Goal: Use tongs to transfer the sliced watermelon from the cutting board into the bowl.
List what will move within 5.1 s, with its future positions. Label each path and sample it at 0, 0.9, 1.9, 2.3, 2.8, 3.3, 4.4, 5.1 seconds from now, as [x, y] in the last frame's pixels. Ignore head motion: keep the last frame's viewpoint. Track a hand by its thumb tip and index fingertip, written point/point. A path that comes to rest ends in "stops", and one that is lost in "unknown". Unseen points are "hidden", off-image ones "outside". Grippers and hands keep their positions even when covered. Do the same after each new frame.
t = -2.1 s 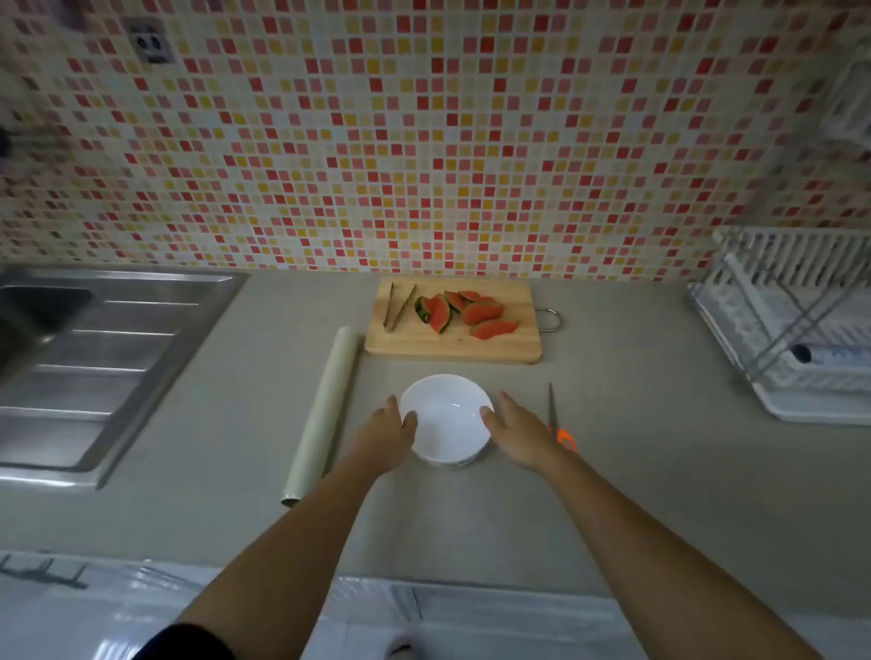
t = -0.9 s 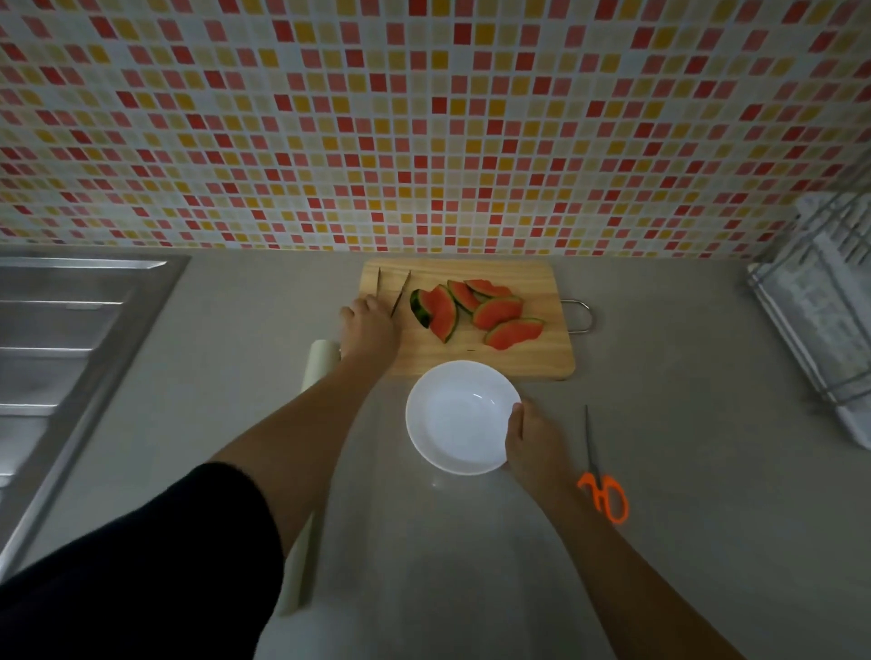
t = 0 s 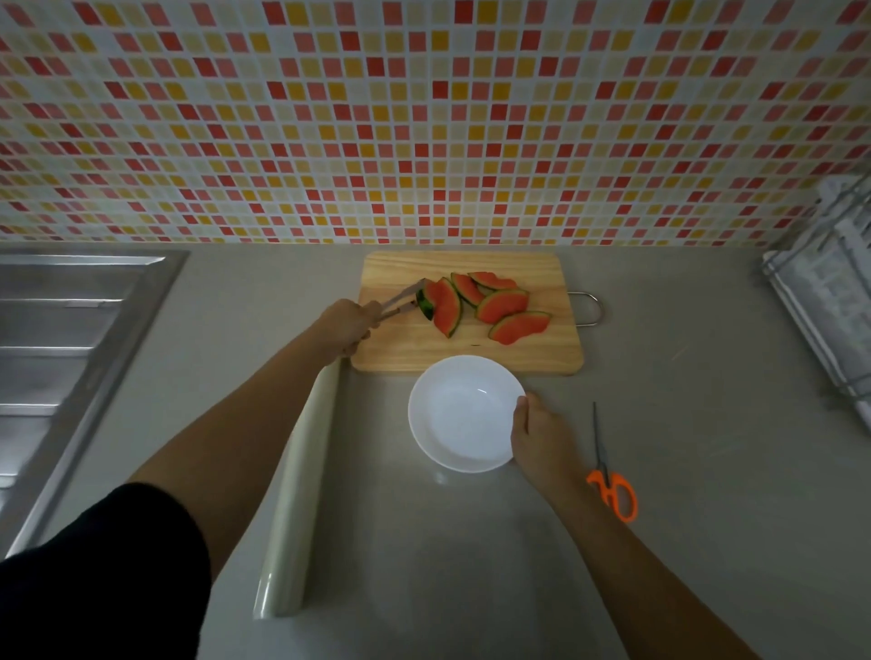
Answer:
metal tongs: [391, 303] [411, 312] [417, 332] [434, 330] [413, 324] [426, 437] [430, 337] [410, 391]
watermelon slice with dark green rind: [426, 299] [454, 297] [456, 404] stops
broad watermelon slice: [445, 306] [445, 306] [445, 306] [445, 306] [439, 298] [475, 423] [489, 422] [489, 422]
rounded watermelon slice: [502, 305] [502, 305] [502, 305] [502, 305] [502, 305] [502, 305] [489, 324] [477, 434]
left hand: [373, 304]/[375, 329] [383, 319]/[383, 336] [406, 336]/[392, 348] [423, 343]/[422, 351] [386, 335]/[391, 347] [419, 438]/[412, 430] [397, 345]/[397, 361] [386, 374]/[386, 381]
right hand: [520, 397]/[513, 402] [520, 395]/[512, 403] [518, 395]/[512, 409] [519, 395]/[512, 409] [518, 393]/[509, 405] [523, 392]/[514, 423] [523, 391]/[514, 425] [526, 387]/[511, 417]

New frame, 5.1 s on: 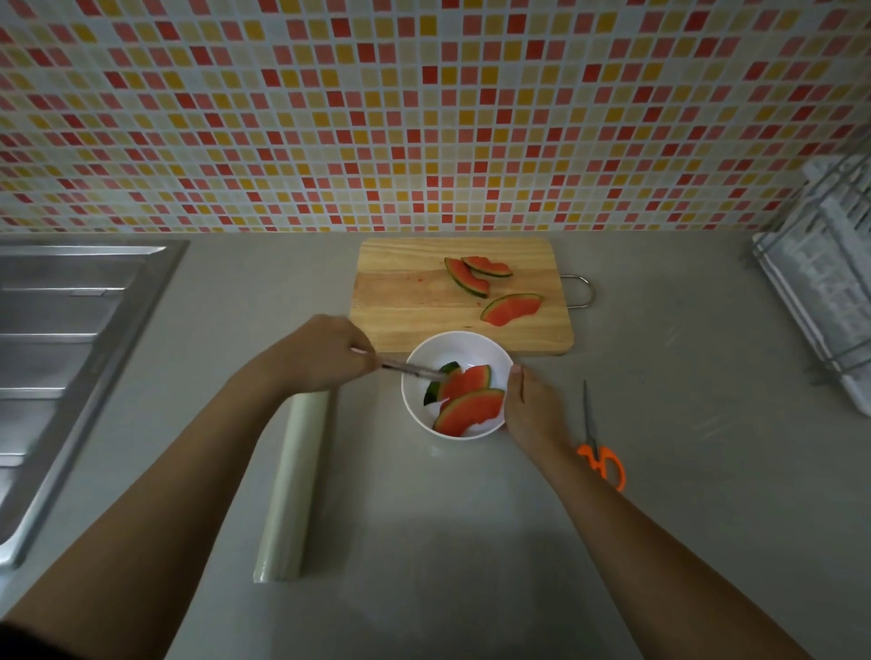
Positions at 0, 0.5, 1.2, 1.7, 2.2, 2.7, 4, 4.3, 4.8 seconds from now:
metal tongs: [403, 366] [471, 309] [467, 292] [409, 374] [437, 283] [440, 295] [414, 288] [407, 285] [411, 358]
long watermelon slice: [512, 308] [512, 308] [503, 283] [462, 376] [451, 383] stops
curved watermelon slice: [465, 278] [465, 278] [465, 278] [465, 278] [465, 278] [453, 270] [445, 275] [447, 270] [449, 379]
left hand: [379, 350]/[380, 358] [460, 307]/[454, 306] [447, 295]/[445, 305] [393, 375]/[393, 377] [425, 285]/[414, 298] [423, 294]/[417, 293] [393, 300]/[392, 302] [387, 295]/[385, 296] [389, 344]/[401, 349]

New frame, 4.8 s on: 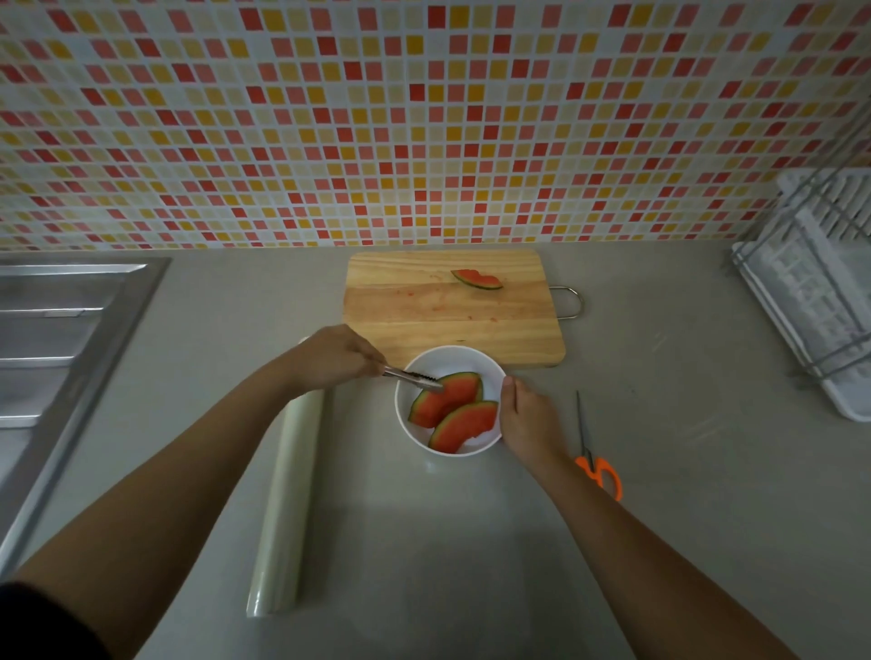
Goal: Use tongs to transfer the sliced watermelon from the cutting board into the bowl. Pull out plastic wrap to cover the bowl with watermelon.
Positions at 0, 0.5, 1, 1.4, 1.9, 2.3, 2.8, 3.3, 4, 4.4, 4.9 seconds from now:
white bowl: [450, 400] [450, 402] [450, 402] [451, 402] [451, 400] [453, 400] [451, 402] [452, 401] [458, 421] [458, 457] [454, 455]
metal tongs: [404, 376] [424, 268] [445, 269] [443, 265] [413, 364] [429, 435] [375, 298] [382, 289] [380, 299] stops
small thin watermelon slice: [476, 279] [476, 279] [477, 277] [469, 273] [454, 363] [459, 411] [468, 458] stops
left hand: [382, 362]/[394, 366] [409, 273]/[413, 257] [429, 268]/[440, 257] [424, 256]/[428, 260] [383, 372]/[397, 365] [411, 463]/[416, 427] [367, 307]/[358, 321] [381, 306]/[366, 310] [398, 379]/[399, 406] [396, 413]/[394, 447] [300, 410]/[289, 445]
right hand: [508, 377]/[500, 400] [507, 380]/[499, 407] [509, 381]/[503, 403] [509, 380]/[502, 404] [509, 377]/[500, 409] [511, 376]/[502, 405] [510, 379]/[501, 408] [508, 382]/[505, 413] [511, 395]/[507, 420] [515, 424]/[512, 451] [515, 424]/[514, 445]

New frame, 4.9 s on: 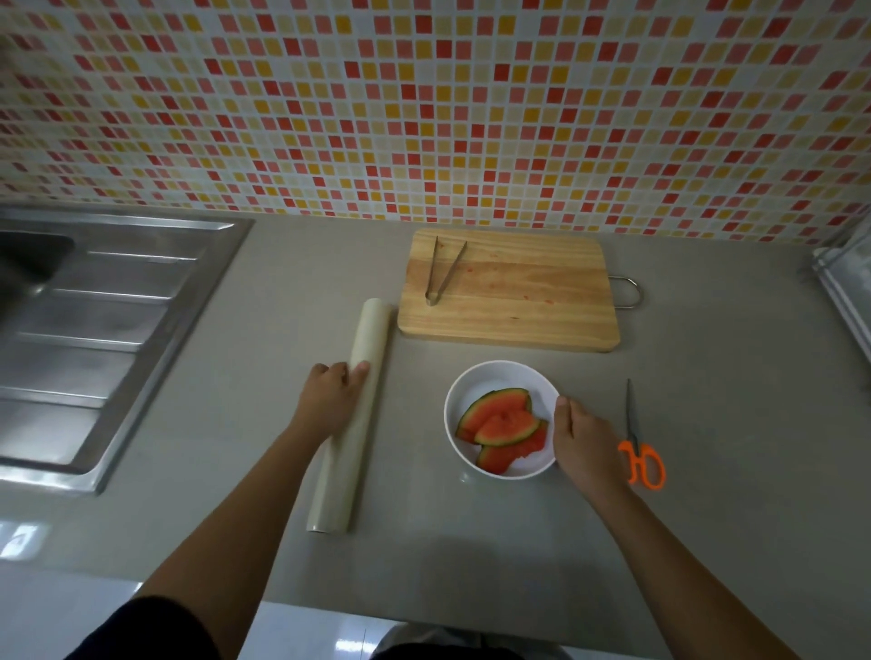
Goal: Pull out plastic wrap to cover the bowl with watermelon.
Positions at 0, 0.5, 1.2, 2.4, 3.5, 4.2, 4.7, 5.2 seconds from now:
roll of plastic wrap: [352, 412] [378, 378] [526, 379] [526, 402] [501, 406] [516, 399] [511, 387] [525, 377]
left hand: [362, 362]/[349, 393] [377, 323]/[375, 360] [527, 323]/[525, 325] [523, 341]/[532, 354] [497, 336]/[509, 342] [522, 330]/[511, 342] [513, 328]/[512, 336] [522, 319]/[517, 320]
right hand: [564, 399]/[559, 420] [574, 389]/[582, 369] [567, 275]/[567, 279] [583, 261]/[570, 275] [551, 339]/[538, 363] [557, 349]/[545, 373] [573, 363]/[561, 380] [538, 370]/[537, 380]

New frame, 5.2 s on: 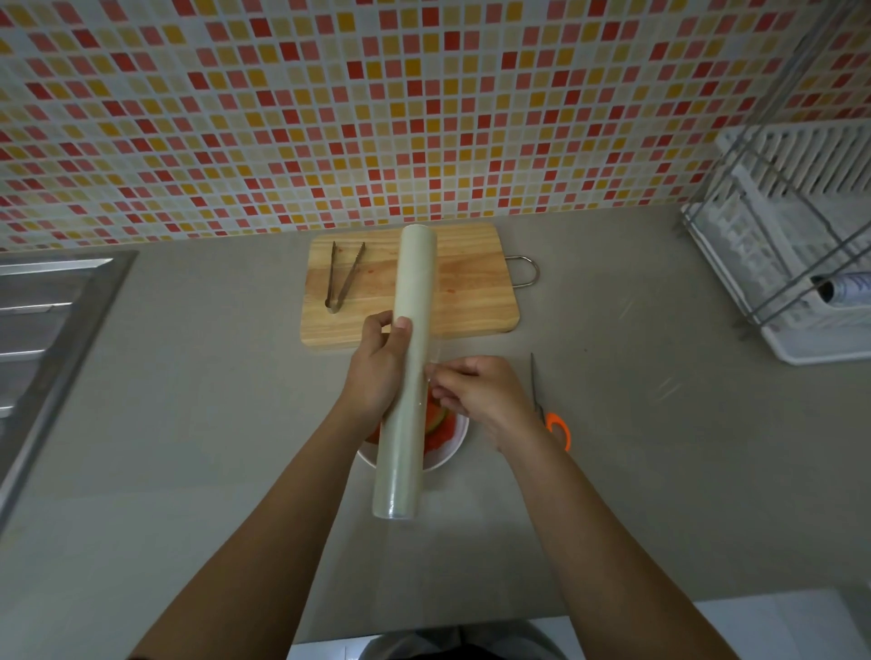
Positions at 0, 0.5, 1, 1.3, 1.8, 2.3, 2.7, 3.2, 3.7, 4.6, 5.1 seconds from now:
roll of plastic wrap: [407, 372] [410, 357] [411, 350] [410, 348] [421, 353] [423, 330] [418, 363] [427, 379] [423, 400] [427, 415] [416, 422]
left hand: [402, 314]/[403, 315] [401, 303]/[404, 303] [396, 298]/[401, 299] [396, 294]/[399, 296] [438, 328]/[398, 315] [429, 311]/[415, 301] [416, 323]/[413, 353] [429, 344]/[419, 370] [409, 365]/[428, 388] [441, 379]/[421, 400] [419, 384]/[431, 411]
right hand: [426, 361]/[428, 371] [425, 364]/[427, 382] [435, 378]/[437, 401] [435, 403]/[435, 413] [455, 405]/[454, 414] [477, 392]/[469, 402] [514, 380]/[483, 401] [469, 314]/[450, 350] [476, 347]/[469, 369] [476, 305]/[466, 326] [480, 320]/[474, 339]

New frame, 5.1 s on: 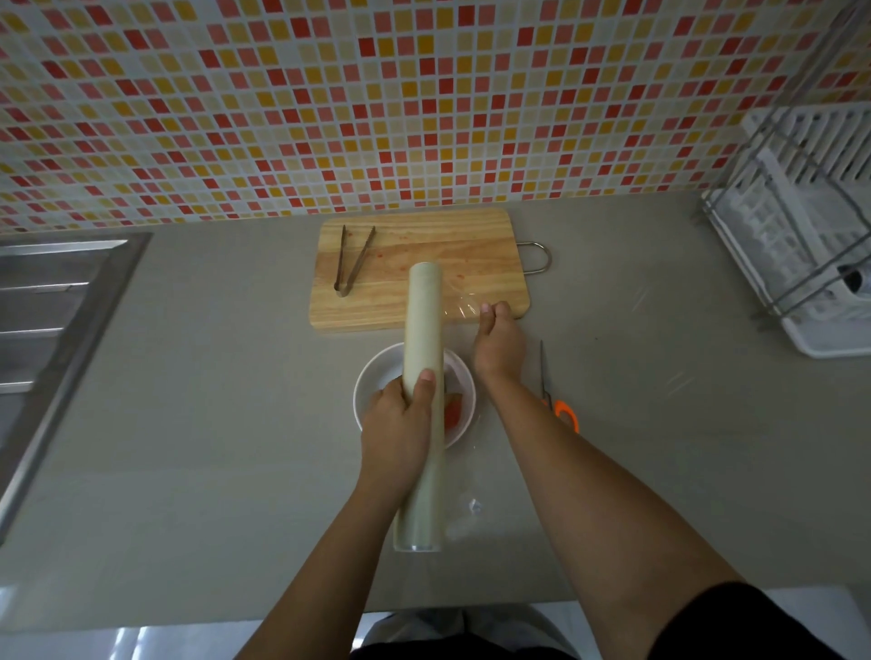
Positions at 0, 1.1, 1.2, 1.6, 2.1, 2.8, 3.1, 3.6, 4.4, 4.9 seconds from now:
roll of plastic wrap: [422, 406] [427, 410] [425, 410] [406, 410] [404, 411] [398, 410] [384, 406] [379, 401] [384, 399] [388, 399]
left hand: [426, 367]/[437, 395] [426, 370]/[405, 348] [447, 370]/[405, 344] [421, 368]/[390, 352] [434, 375]/[387, 364] [424, 371]/[385, 339] [404, 370]/[365, 331] [390, 366]/[356, 326] [397, 365]/[367, 324] [398, 367]/[376, 325]
right hand: [489, 305]/[482, 325] [481, 358]/[453, 377] [480, 358]/[454, 376] [482, 357]/[466, 382] [483, 356]/[460, 379] [484, 358]/[466, 384] [482, 357]/[465, 384] [491, 358]/[463, 396] [482, 426]/[434, 466] [476, 433]/[438, 471]

